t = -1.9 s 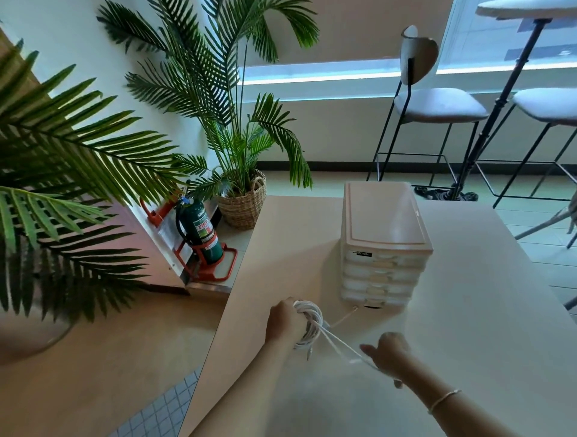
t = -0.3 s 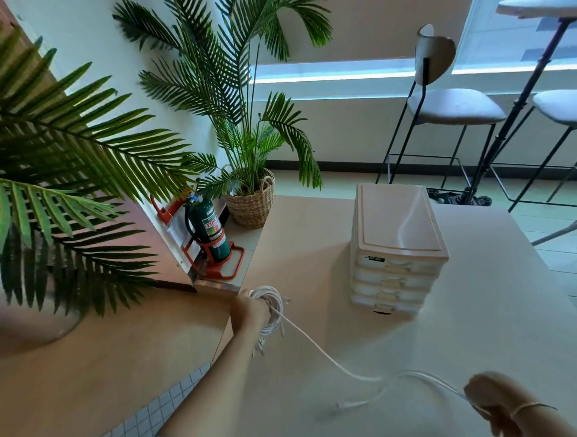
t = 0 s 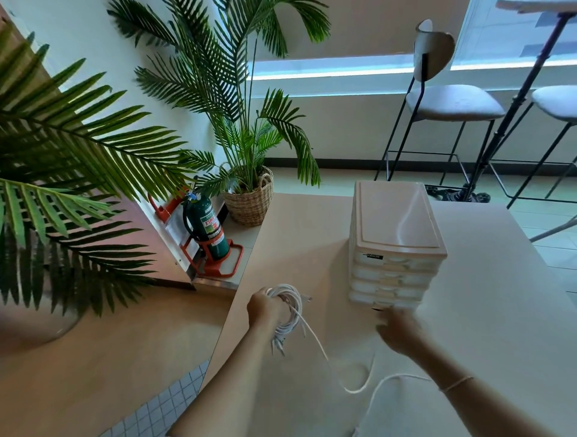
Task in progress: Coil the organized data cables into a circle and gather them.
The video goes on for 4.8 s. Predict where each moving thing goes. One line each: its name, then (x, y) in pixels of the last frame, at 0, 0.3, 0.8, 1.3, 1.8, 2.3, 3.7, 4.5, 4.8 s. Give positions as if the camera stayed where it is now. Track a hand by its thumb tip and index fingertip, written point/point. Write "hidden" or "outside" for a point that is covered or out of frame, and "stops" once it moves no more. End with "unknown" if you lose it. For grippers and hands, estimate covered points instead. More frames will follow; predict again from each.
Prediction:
coiled bundle of white data cables: (287, 308) (297, 307) (306, 311) (305, 309) (303, 305) (307, 315) (318, 298) (313, 293) (312, 288)
left hand: (272, 301)/(282, 298) (286, 300)/(295, 294) (292, 304)/(304, 295) (288, 301)/(293, 289) (284, 299)/(292, 291) (294, 304)/(299, 298) (307, 282)/(309, 289) (304, 265)/(315, 288) (300, 262)/(308, 279)
right hand: (381, 323)/(378, 316) (312, 298)/(301, 297) (308, 320)/(311, 313) (308, 326)/(309, 311) (308, 331)/(327, 285) (315, 285)/(305, 290) (339, 281)/(340, 280) (312, 301)/(307, 299) (310, 296)/(299, 298)

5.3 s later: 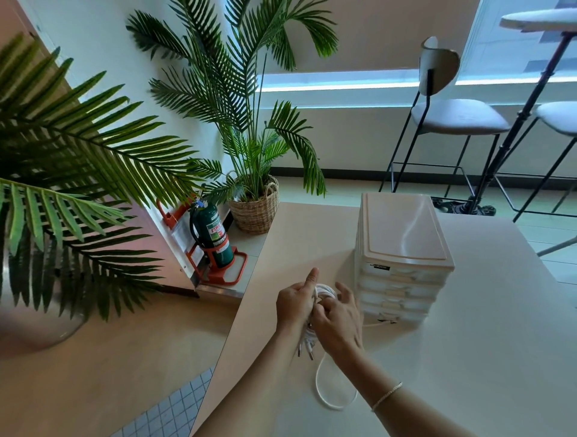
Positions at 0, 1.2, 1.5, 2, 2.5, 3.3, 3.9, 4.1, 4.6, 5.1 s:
coiled bundle of white data cables: (320, 300) (283, 333) (287, 342) (299, 334) (302, 351) (321, 346) (336, 330) (339, 332) (336, 328) (331, 316)
left hand: (314, 269)/(319, 296) (303, 301)/(276, 315) (317, 330)/(289, 327) (319, 333)/(298, 328) (321, 336)/(311, 336) (332, 313)/(329, 327) (336, 318)/(334, 312) (340, 324)/(337, 313) (335, 321)/(333, 317) (329, 308)/(331, 297)
right hand: (317, 304)/(307, 314) (397, 327)/(423, 340) (425, 310)/(433, 321) (427, 311)/(461, 311) (384, 362)/(397, 327) (337, 309)/(332, 313) (341, 312)/(334, 317) (345, 326)/(345, 329) (337, 310)/(326, 318) (344, 307)/(336, 309)

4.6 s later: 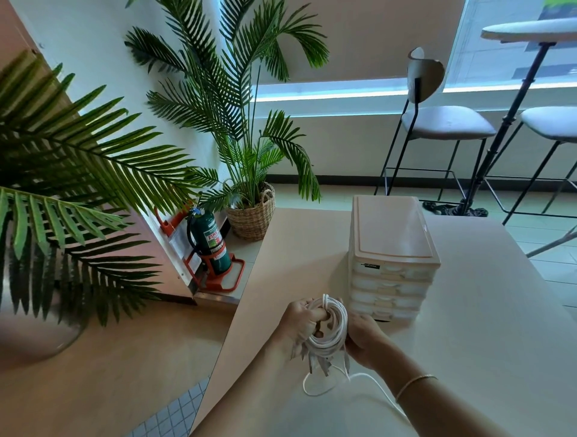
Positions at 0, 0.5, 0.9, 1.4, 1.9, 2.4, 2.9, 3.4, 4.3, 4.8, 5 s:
coiled bundle of white data cables: (328, 325) (324, 314) (318, 312) (324, 316) (327, 314) (313, 328) (301, 337) (293, 346) (323, 349) (335, 344) (342, 344)
left hand: (327, 319)/(325, 314) (322, 306)/(324, 295) (319, 302)/(321, 296) (343, 314)/(339, 301) (330, 299)/(333, 280) (313, 320)/(321, 299) (297, 328)/(310, 313) (301, 336)/(309, 339) (332, 335)/(336, 323) (340, 336)/(340, 316) (347, 323)/(345, 317)
right hand: (329, 308)/(320, 316) (336, 305)/(329, 307) (325, 303)/(322, 300) (334, 309)/(334, 306) (336, 310)/(336, 310) (353, 312)/(359, 309) (382, 341)/(400, 346) (399, 339)/(420, 344) (343, 330)/(335, 333) (350, 314)/(349, 321) (349, 309)/(350, 319)

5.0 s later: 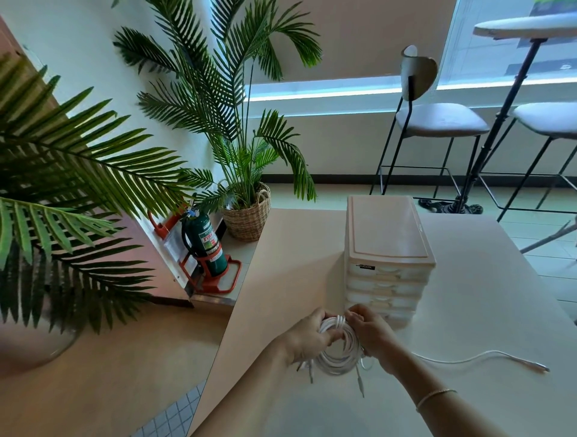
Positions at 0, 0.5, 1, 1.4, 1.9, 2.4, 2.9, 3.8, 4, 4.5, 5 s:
coiled bundle of white data cables: (338, 347) (335, 353) (340, 346) (341, 330) (332, 325) (328, 315) (327, 317) (333, 314) (332, 316) (330, 314) (331, 307)
left hand: (342, 326)/(341, 320) (339, 340)/(334, 326) (342, 332)/(349, 313) (336, 319)/(337, 306) (333, 312)/(327, 299) (328, 300)/(323, 286) (329, 303)/(326, 291) (336, 301)/(335, 288) (336, 303)/(336, 290) (334, 302)/(335, 287) (329, 293)/(330, 279)
right hand: (345, 312)/(345, 322) (337, 314)/(339, 323) (344, 322)/(354, 333) (341, 313)/(330, 321) (343, 312)/(340, 317) (343, 315)/(344, 313) (341, 318)/(342, 313) (342, 329)/(338, 323) (347, 322)/(340, 323) (345, 318)/(345, 320) (348, 312)/(338, 311)

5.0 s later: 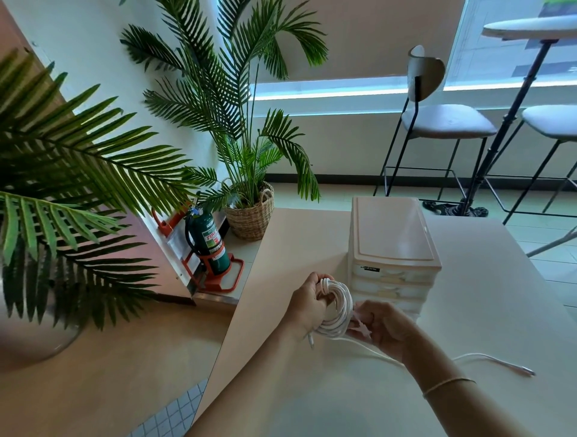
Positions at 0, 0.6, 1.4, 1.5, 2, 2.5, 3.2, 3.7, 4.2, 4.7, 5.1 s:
coiled bundle of white data cables: (334, 308) (331, 306) (327, 306) (327, 306) (326, 300) (324, 304) (327, 310) (329, 313) (329, 314) (330, 312) (307, 319)
left hand: (333, 294)/(334, 281) (329, 292)/(329, 279) (323, 291)/(320, 278) (322, 291)/(319, 277) (318, 286)/(316, 273) (319, 292)/(316, 278) (326, 295)/(323, 283) (329, 290)/(329, 287) (330, 303)/(336, 284) (320, 303)/(334, 291) (299, 313)/(315, 300)
right hand: (352, 314)/(342, 313) (345, 316)/(338, 313) (339, 325)/(340, 322) (336, 322)/(341, 326) (335, 327)/(331, 327) (342, 320)/(346, 319) (323, 309)/(325, 307) (325, 307)/(338, 322) (329, 307)/(336, 312) (343, 304)/(344, 311) (373, 308)/(393, 299)

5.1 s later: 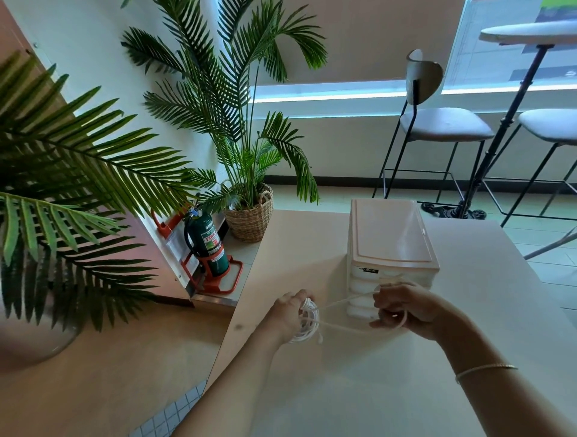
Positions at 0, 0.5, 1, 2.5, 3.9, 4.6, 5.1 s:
coiled bundle of white data cables: (307, 320) (275, 330) (296, 347) (330, 320) (336, 309) (338, 305) (332, 299)
left hand: (298, 314)/(314, 301) (263, 316)/(284, 307) (310, 337)/(312, 326) (334, 308)/(335, 294) (333, 294)/(334, 278) (332, 290)/(333, 273) (322, 287)/(324, 269)
right hand: (371, 309)/(391, 300) (398, 324)/(408, 334) (399, 346)/(402, 348) (353, 333)/(347, 337) (342, 324)/(346, 325) (343, 315)/(341, 316) (335, 315)/(328, 311)

